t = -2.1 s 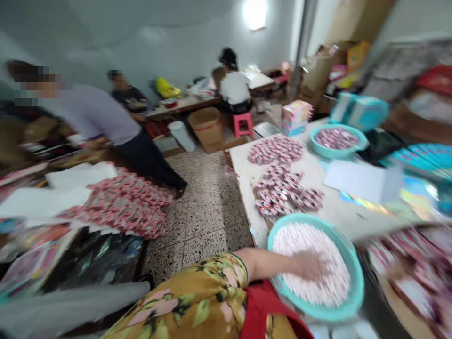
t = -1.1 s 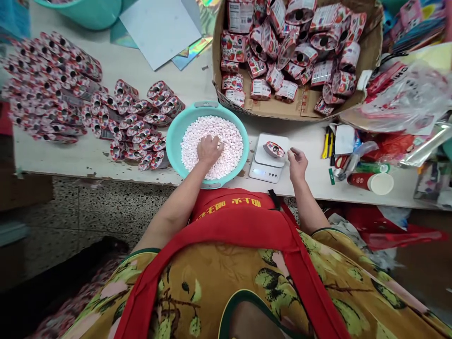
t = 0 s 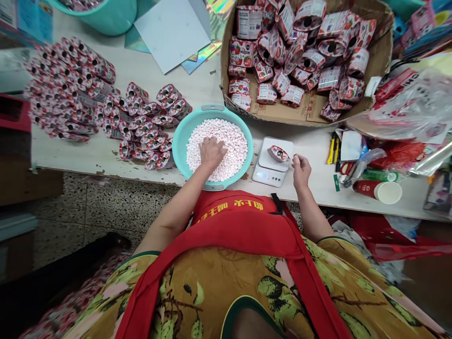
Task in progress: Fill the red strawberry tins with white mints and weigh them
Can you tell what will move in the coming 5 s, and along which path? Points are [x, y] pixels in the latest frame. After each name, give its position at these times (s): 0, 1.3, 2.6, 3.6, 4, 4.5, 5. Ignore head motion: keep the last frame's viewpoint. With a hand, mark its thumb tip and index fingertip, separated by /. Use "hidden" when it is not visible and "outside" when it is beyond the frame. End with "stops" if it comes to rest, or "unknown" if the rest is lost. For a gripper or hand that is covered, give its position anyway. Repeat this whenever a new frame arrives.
red strawberry tin: [279, 153] [210, 103] [180, 108] stops
left hand: [225, 148]/[223, 146] [199, 102]/[198, 91] [227, 141]/[224, 138] [199, 126]/[203, 137] [197, 121]/[203, 136] [192, 114]/[205, 132] [181, 110]/[201, 135]
right hand: [295, 157]/[295, 156] [238, 120]/[240, 101] unknown

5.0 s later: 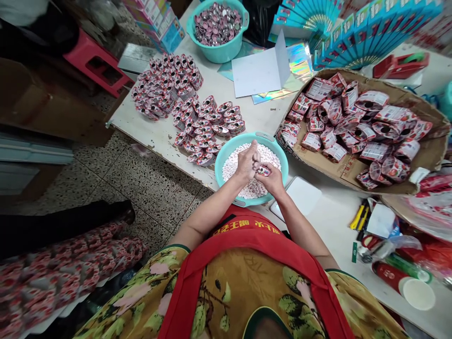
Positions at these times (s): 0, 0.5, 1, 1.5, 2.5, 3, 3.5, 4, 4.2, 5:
red strawberry tin: [263, 170] [305, 187] [304, 192] stops
red strawberry tin: hidden hidden [362, 132] [349, 133] [261, 166] [261, 164] [260, 162] [260, 166] [260, 166] [250, 182]
left hand: [251, 136]/[253, 158] [263, 174]/[258, 166] [262, 171]/[259, 172] [247, 154]/[250, 158] [245, 140]/[248, 147] [243, 138]/[243, 147] [243, 138]/[245, 146] [253, 135]/[251, 149] [254, 135]/[255, 148] [273, 169]/[265, 173]
right hand: [254, 174]/[257, 165] [297, 187]/[306, 182] [350, 130]/[367, 127] [351, 134]/[358, 131] [248, 170]/[255, 165] unknown

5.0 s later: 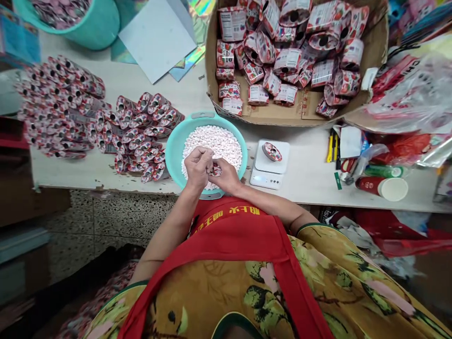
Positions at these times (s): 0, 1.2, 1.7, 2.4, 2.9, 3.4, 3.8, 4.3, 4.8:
red strawberry tin: [272, 152] [278, 154] [223, 151] [230, 159] [308, 155] [308, 171] [301, 168] [276, 155] [275, 155]
red strawberry tin: [215, 169] [306, 158] [277, 147] [276, 153] [276, 153] [281, 155] [280, 155] [172, 89] [183, 104]
left hand: [213, 150]/[210, 158] [276, 156]/[282, 153] [208, 132]/[221, 141] [217, 146]/[218, 149] [218, 154]/[218, 153] [283, 158]/[280, 156] [275, 156]/[276, 158] [174, 97]/[172, 95] [180, 98]/[183, 115]
right hand: [208, 175]/[208, 166] [301, 158]/[311, 151] [254, 150]/[265, 135] [226, 169]/[232, 154] [300, 162]/[316, 156] [302, 173]/[313, 172] [292, 169]/[304, 166] [282, 159]/[292, 153] [308, 164]/[309, 164]

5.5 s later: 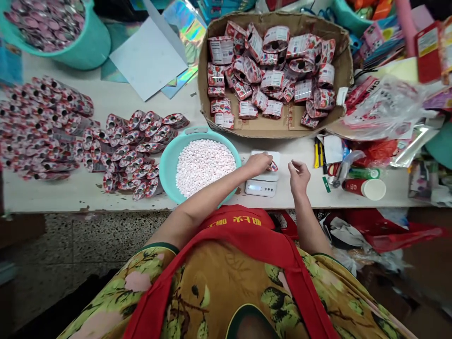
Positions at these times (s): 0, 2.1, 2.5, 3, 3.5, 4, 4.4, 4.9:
red strawberry tin: [271, 166] [102, 183] [100, 189] stops
red strawberry tin: hidden hidden [240, 147] [229, 155] [214, 170] [211, 168] [208, 165] [209, 164]
left hand: [269, 166]/[268, 164] [95, 185]/[94, 192] [207, 149]/[205, 146] [209, 162]/[208, 165] [186, 157]/[188, 160] [185, 150]/[185, 149] [182, 146]/[187, 151] [178, 143]/[191, 151]

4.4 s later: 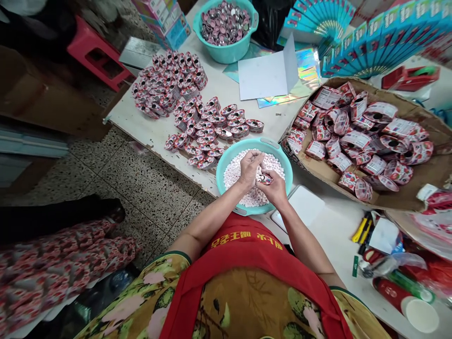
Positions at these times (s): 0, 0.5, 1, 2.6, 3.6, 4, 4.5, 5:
red strawberry tin: [265, 177] [268, 177] [270, 177] [309, 206] stops
red strawberry tin: hidden hidden hidden hidden [276, 178] [264, 178] [265, 177] [267, 176]
left hand: [268, 154]/[263, 158] [272, 152]/[269, 161] [253, 144]/[253, 154] [259, 161]/[260, 167] [256, 151]/[258, 160] [260, 151]/[257, 161] [265, 147]/[261, 161] [267, 144]/[266, 159]

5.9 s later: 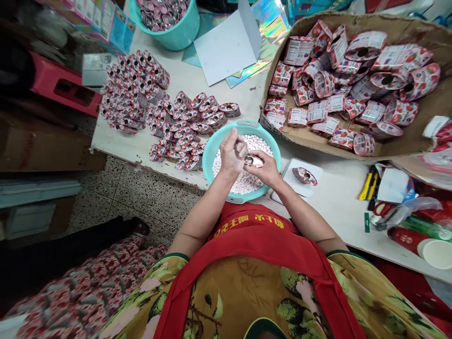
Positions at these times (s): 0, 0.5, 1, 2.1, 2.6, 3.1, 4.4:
red strawberry tin: [304, 176] [306, 179] [264, 121] [222, 98] stops
red strawberry tin: [254, 162] [349, 184] [307, 178] [302, 177] stops
red strawberry tin: hidden hidden hidden [299, 122] [284, 145] [249, 164] [255, 159]
left hand: [227, 122]/[239, 137] [297, 175]/[297, 176] [259, 128]/[257, 125] [265, 156]/[258, 150] [239, 148]/[238, 156] [230, 139]/[237, 147] [244, 130]/[250, 147]
right hand: [244, 167]/[245, 156] [338, 184]/[352, 175] [304, 179]/[313, 174] [294, 128]/[304, 117] [276, 149]/[283, 134] [242, 172]/[242, 165] [249, 166]/[252, 161]

